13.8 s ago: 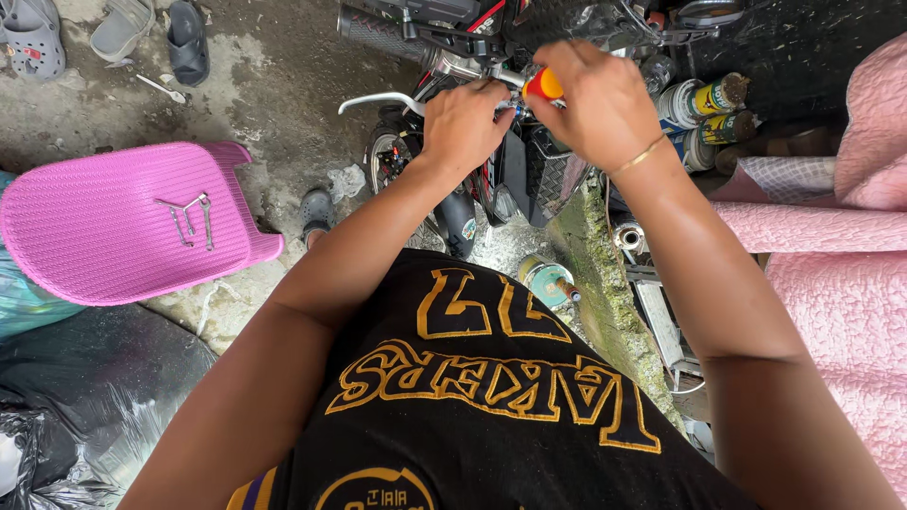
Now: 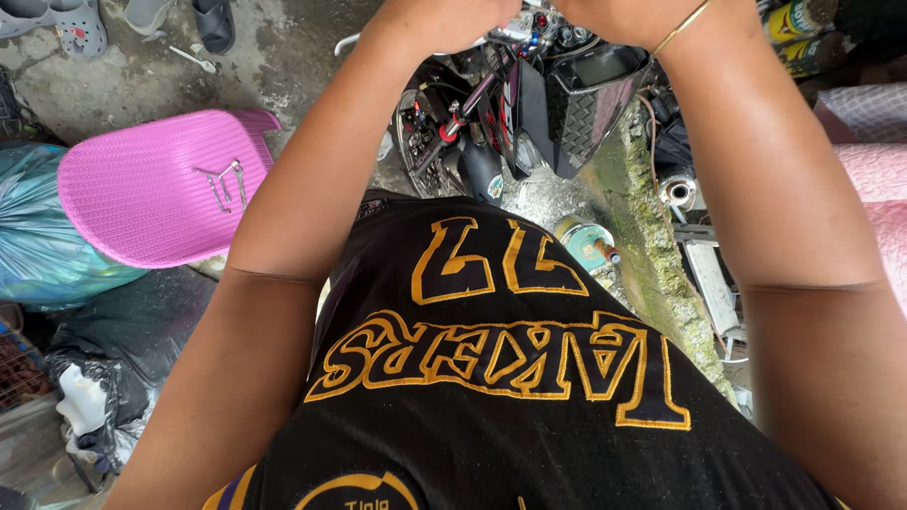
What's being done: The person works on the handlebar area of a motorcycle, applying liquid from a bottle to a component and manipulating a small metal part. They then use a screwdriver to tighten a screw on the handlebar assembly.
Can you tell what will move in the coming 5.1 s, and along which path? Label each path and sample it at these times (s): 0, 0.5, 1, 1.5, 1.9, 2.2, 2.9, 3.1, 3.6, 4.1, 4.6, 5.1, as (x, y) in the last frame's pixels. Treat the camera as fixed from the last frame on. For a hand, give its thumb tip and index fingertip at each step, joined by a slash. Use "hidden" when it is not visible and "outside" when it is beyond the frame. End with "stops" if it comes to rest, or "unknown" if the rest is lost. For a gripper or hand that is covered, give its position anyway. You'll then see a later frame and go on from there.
red and yellow screwdriver: hidden outside (530, 7) outside outside outside outside outside outside outside outside outside

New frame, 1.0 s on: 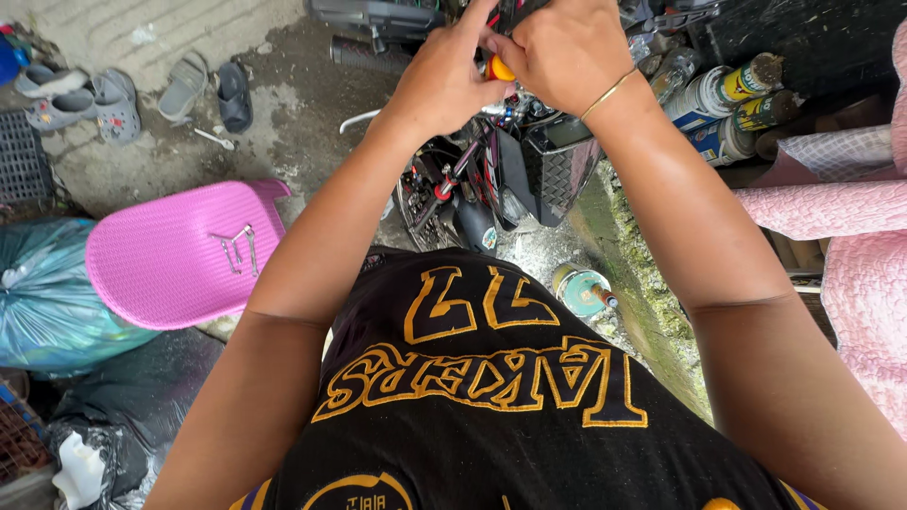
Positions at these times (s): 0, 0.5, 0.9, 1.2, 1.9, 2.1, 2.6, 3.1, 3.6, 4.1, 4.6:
red and yellow screwdriver: (497, 68) (502, 53) (499, 52) (498, 56) (500, 52) (498, 52) (499, 47) (489, 45) (507, 42) (492, 48) (501, 45)
left hand: (508, 90)/outside (500, 89)/outside (490, 78)/outside (504, 82)/outside (499, 75)/outside (487, 76)/outside (489, 64)/outside (501, 73)/outside (501, 82)/outside (500, 75)/outside (507, 84)/outside
right hand: (495, 46)/(527, 56) (501, 63)/(525, 47) (518, 70)/(511, 48) (492, 35)/(519, 45) (507, 58)/(509, 30) (516, 64)/(514, 45) (517, 64)/(509, 38) (490, 53)/(511, 31) (504, 60)/(533, 40) (513, 70)/(507, 39) (495, 62)/(521, 41)

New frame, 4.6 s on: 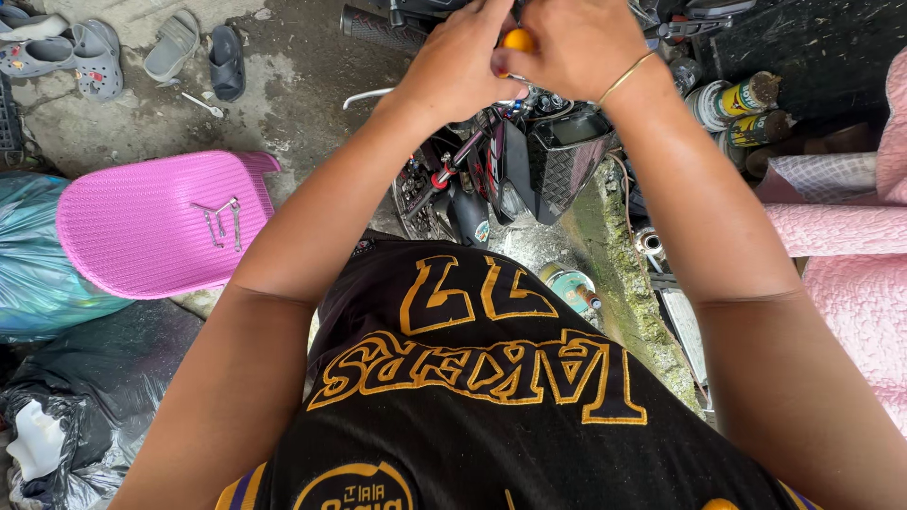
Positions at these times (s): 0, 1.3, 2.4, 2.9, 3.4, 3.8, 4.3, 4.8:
red and yellow screwdriver: (516, 42) (534, 74) (531, 72) (543, 72) (546, 66) (551, 67) (551, 61) (548, 73)
left hand: (518, 83)/outside (455, 121)/(444, 99) (520, 129)/(490, 151) (515, 104)/(519, 122) (516, 99)/(510, 120) (516, 97)/(509, 120) (520, 97)/(520, 116) (526, 108)/(520, 105)
right hand: (507, 60)/(536, 41) (528, 91)/(565, 58) (525, 90)/(563, 54) (541, 92)/(570, 55) (539, 80)/(576, 52) (538, 77)/(581, 57) (539, 79)/(577, 46) (574, 83)/(575, 68)

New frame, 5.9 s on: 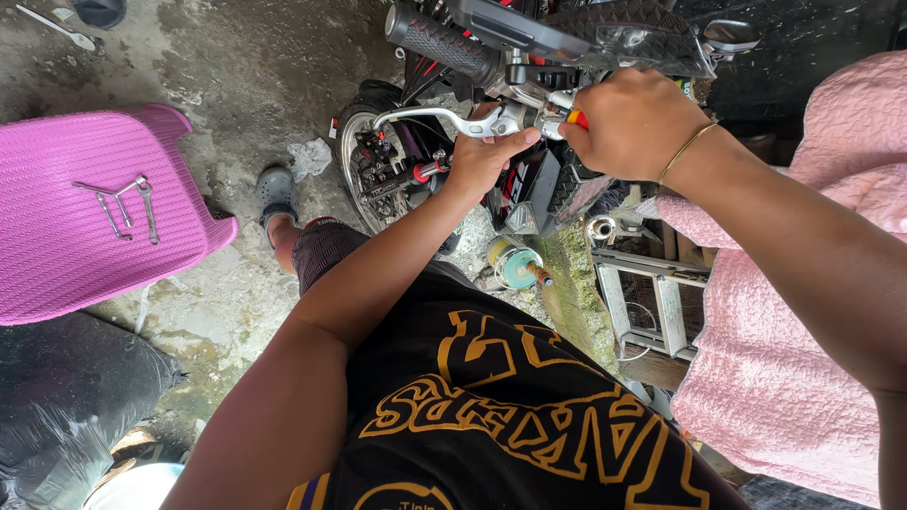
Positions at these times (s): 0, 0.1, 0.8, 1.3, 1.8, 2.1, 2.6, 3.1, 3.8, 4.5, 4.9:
red and yellow screwdriver: (577, 119) (577, 119) (576, 112) (580, 105) (585, 99) (604, 91) (592, 106) (587, 105) hidden hidden hidden
left hand: (533, 132)/(519, 117) (533, 133)/(521, 114) (531, 130)/(519, 112) (530, 129)/(517, 114) (539, 127)/(525, 135) (530, 124)/(525, 136) (540, 130)/(527, 135) (538, 124)/(532, 134) (544, 129)/(540, 136) (549, 132)/(542, 148) (550, 135)/(545, 147)
right hand: (570, 131)/(596, 124) (571, 130)/(595, 126) (569, 121)/(591, 119) (566, 115)/(583, 116) (571, 113)/(592, 113) (580, 109)/(595, 99) (596, 120)/(594, 103) (598, 119)/(588, 99) (592, 125)/(593, 114) (593, 134)/(596, 124) (580, 139)/(591, 127)

